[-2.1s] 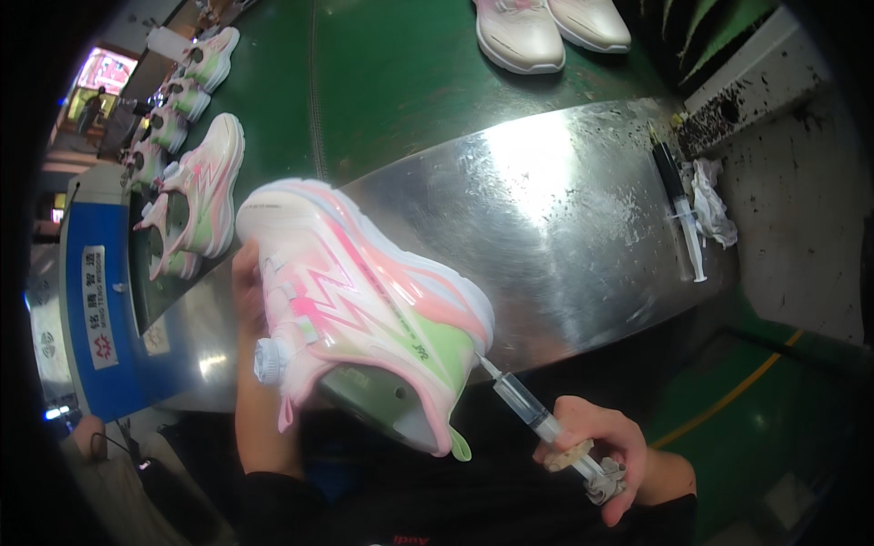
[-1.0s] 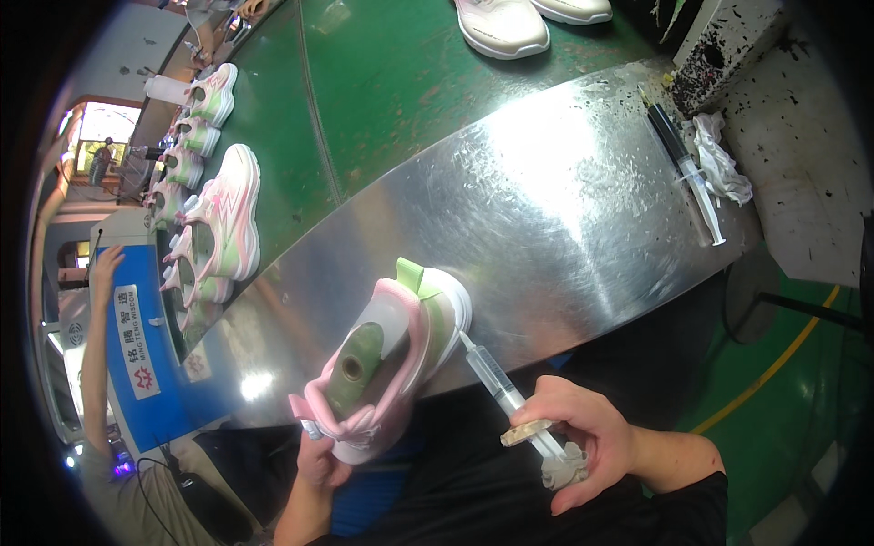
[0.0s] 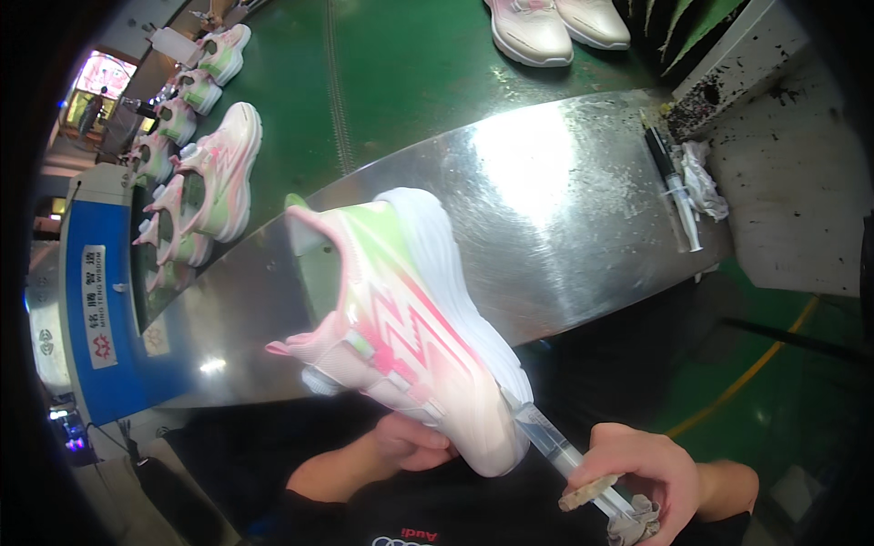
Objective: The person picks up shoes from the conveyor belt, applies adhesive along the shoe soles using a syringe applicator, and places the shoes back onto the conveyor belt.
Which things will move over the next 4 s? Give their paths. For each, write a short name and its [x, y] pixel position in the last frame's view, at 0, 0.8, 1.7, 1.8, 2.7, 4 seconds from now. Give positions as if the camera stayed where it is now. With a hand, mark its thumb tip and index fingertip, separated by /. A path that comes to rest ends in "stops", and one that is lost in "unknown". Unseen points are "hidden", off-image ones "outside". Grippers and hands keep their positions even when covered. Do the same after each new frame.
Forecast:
clear adhesive syringe: [571, 464] [653, 467] [616, 434] [614, 434] [668, 323] [608, 225]
pink and green sneaker: [407, 332] [474, 308] [474, 273] [474, 272] [411, 331] [487, 27]
left hand: [430, 448]/[472, 383] [537, 383]/[571, 337] [548, 341]/[602, 317] [551, 341]/[604, 317] [444, 436]/[485, 380] [224, 202]/[216, 191]
right hand: outside/[567, 477] outside/[649, 504] [574, 496]/[589, 464] [569, 494]/[591, 465] [605, 399]/[656, 349] [566, 295]/[601, 229]

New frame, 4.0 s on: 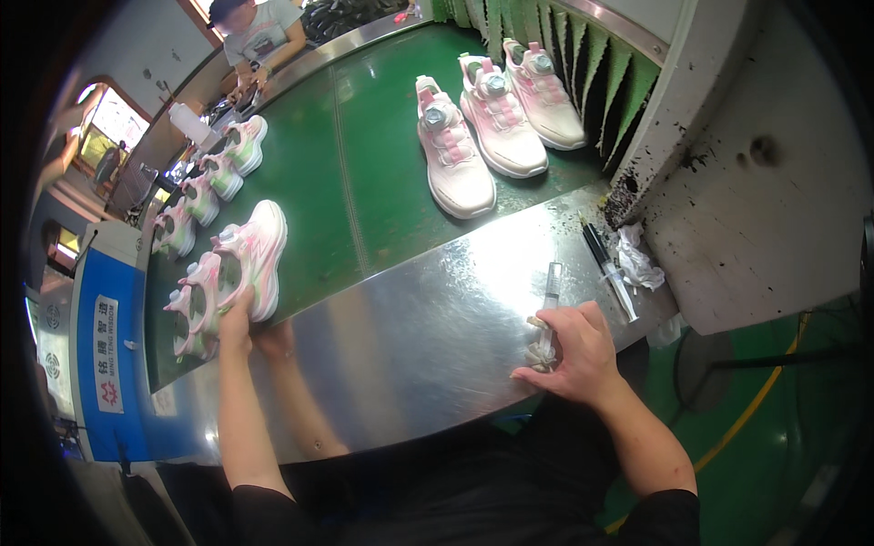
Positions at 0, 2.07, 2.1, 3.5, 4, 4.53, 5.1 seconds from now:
clear adhesive syringe: [549, 311] [397, 426] [395, 426] [406, 422] [435, 418] [458, 440] [486, 470]
pink and green sneaker: [254, 257] [332, 413] [332, 415] [316, 408] [309, 387] [317, 379] [331, 377]
left hand: [248, 288]/[240, 276] [333, 412]/[313, 341] [333, 414]/[312, 343] [314, 402]/[304, 331] [286, 365]/[303, 306] [281, 349]/[310, 309] [279, 329]/[319, 302]
right hand: [520, 369]/[542, 316] outside/[404, 432] outside/[402, 434] [509, 534]/[419, 416] [535, 502]/[452, 418] [547, 517]/[475, 441] [566, 540]/[495, 476]

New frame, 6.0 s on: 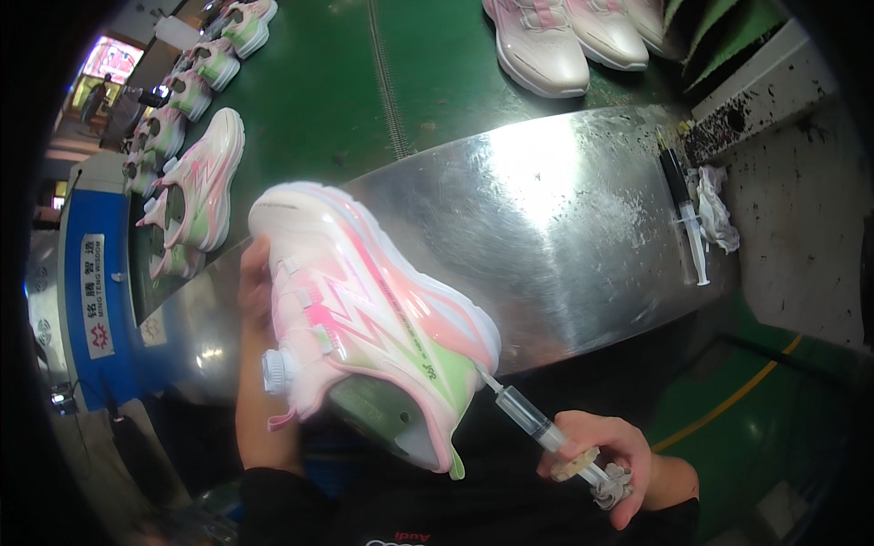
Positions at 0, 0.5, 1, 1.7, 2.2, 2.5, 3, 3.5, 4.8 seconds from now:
clear adhesive syringe: [552, 437] [522, 414] [501, 430] [500, 478] [593, 535] [630, 534] [629, 517] [608, 496] [623, 508]
pink and green sneaker: [371, 325] [350, 340] [370, 374] [391, 365] [428, 362] [444, 345] [470, 333] [473, 310] [459, 303]
left hand: [262, 233]/[313, 216] [259, 343]/[279, 320] [306, 446]/[323, 386] [395, 471]/[430, 403] [465, 456]/[514, 426] [504, 447]/[547, 406] [541, 410]/[590, 385] [551, 398]/[606, 374] [550, 394]/[603, 371]
right hand: [617, 531]/[559, 450] [553, 510]/[514, 420] [523, 530]/[500, 445] outside/[496, 490] outside outside outside outside/[576, 525] outside/[584, 543]

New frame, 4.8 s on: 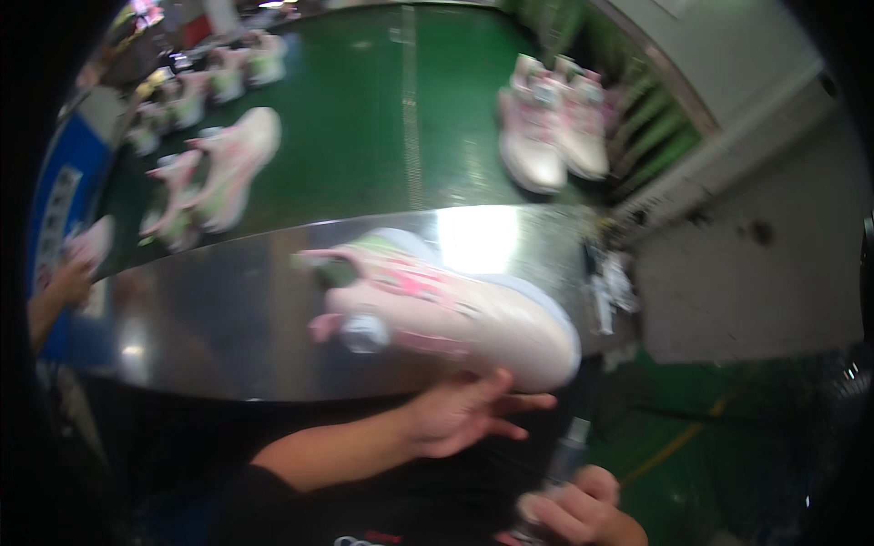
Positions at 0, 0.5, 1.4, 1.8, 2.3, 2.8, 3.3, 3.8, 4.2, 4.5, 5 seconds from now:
clear adhesive syringe: [560, 471] [563, 375] [559, 334] [566, 313] [563, 330] [545, 351] [541, 347] [517, 386] [452, 391] [425, 377] [436, 381]
pink and green sneaker: [440, 311] [382, 341] [476, 116] stops
pink and green sneaker: [235, 167] [235, 167] [238, 166] [238, 170] [279, 294] [298, 308] [353, 300] [334, 327] [329, 350] [323, 357] [319, 352]
left hand: [501, 370]/[534, 367] [336, 419]/[365, 369] [223, 218]/[203, 193] [228, 191]/[210, 173] [269, 397]/[222, 316] [258, 228]/[264, 229] [308, 234]/[328, 200] [309, 320]/[317, 231] [318, 366]/[323, 260] [321, 380]/[316, 272] [314, 368]/[313, 262]
right hand: [515, 525]/[534, 498] [524, 448]/[552, 382] [554, 366]/[555, 356] [571, 338]/[571, 337] [569, 362]/[568, 358] [524, 416]/[530, 348] [533, 405]/[543, 337] [613, 524]/[545, 394] [648, 508]/[473, 399] [622, 482]/[446, 377] [621, 498]/[460, 380]

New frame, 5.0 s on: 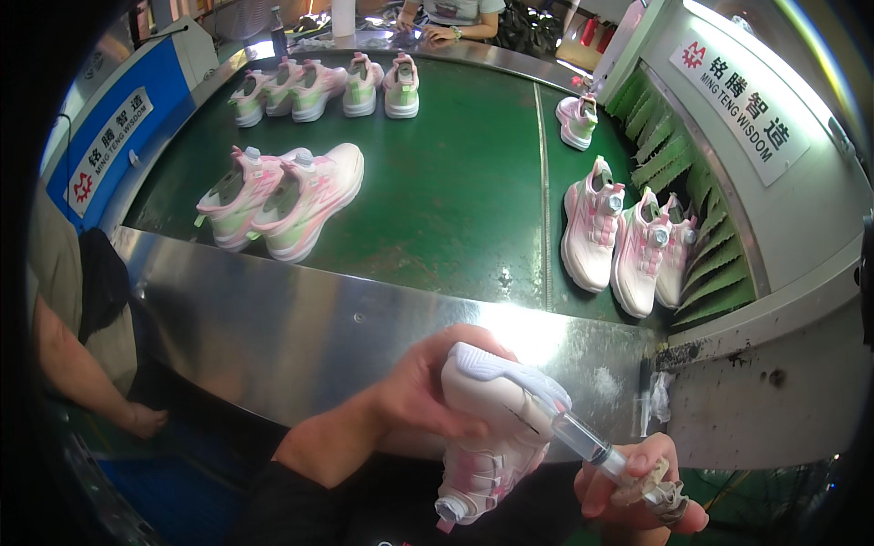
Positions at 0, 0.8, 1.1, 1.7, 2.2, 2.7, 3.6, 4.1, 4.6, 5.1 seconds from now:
clear adhesive syringe: [610, 461] [582, 446] [571, 453] [560, 480] [554, 489] [551, 492] [525, 472] [519, 481] [522, 517] outside
pink and green sneaker: [494, 430] [476, 397] [464, 388] [463, 380] [462, 378] [458, 381] [375, 393] [399, 425] [425, 425] [467, 431]
left hand: [478, 441]/[501, 354] [441, 354]/[459, 301] [425, 329]/[454, 296] [418, 298]/[455, 289] [427, 278]/[462, 280] [429, 278]/[461, 279] [298, 372]/[306, 359] [352, 489]/[357, 443] [406, 513]/[435, 470] [480, 514]/[507, 479]
right hand: [701, 516]/[635, 461] [654, 517]/[596, 454] [633, 524]/[583, 459] [618, 539]/[571, 483] outside/[564, 498] outside/[556, 499] [531, 543]/[525, 478] outside/[518, 488] outside/[521, 524] outside

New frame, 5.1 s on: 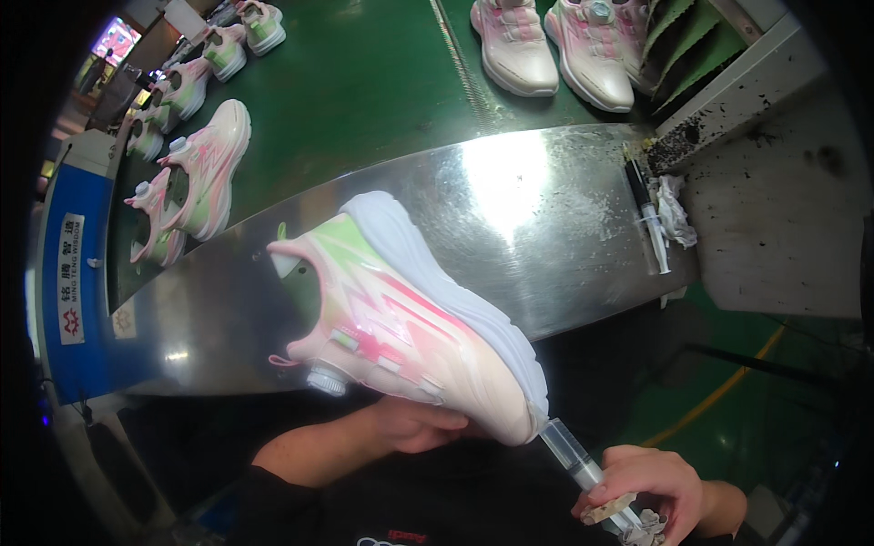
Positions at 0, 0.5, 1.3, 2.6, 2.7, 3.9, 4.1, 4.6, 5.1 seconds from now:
clear adhesive syringe: [587, 475] [619, 469] [586, 438] [580, 332] [577, 328] [606, 310] [617, 311] [594, 291] [598, 289]
pink and green sneaker: [414, 324] [432, 307] [450, 277] [315, 310] [311, 308] [413, 292] [422, 303] [402, 242] [353, 288]
left hand: [458, 425]/[491, 369] [492, 387]/[524, 340] [520, 344]/[565, 326] [202, 331]/[218, 289] [197, 310]/[217, 272] [354, 313]/[279, 159] [356, 316]/[303, 154] [308, 171]/[358, 119] [257, 213]/[317, 181]
right hand: outside/[589, 499] outside/[616, 497] [551, 503]/[562, 464] [535, 407]/[571, 343] [533, 403]/[568, 340] [568, 395]/[598, 314] [580, 386]/[608, 313] [566, 347]/[587, 277] [573, 363]/[593, 289]

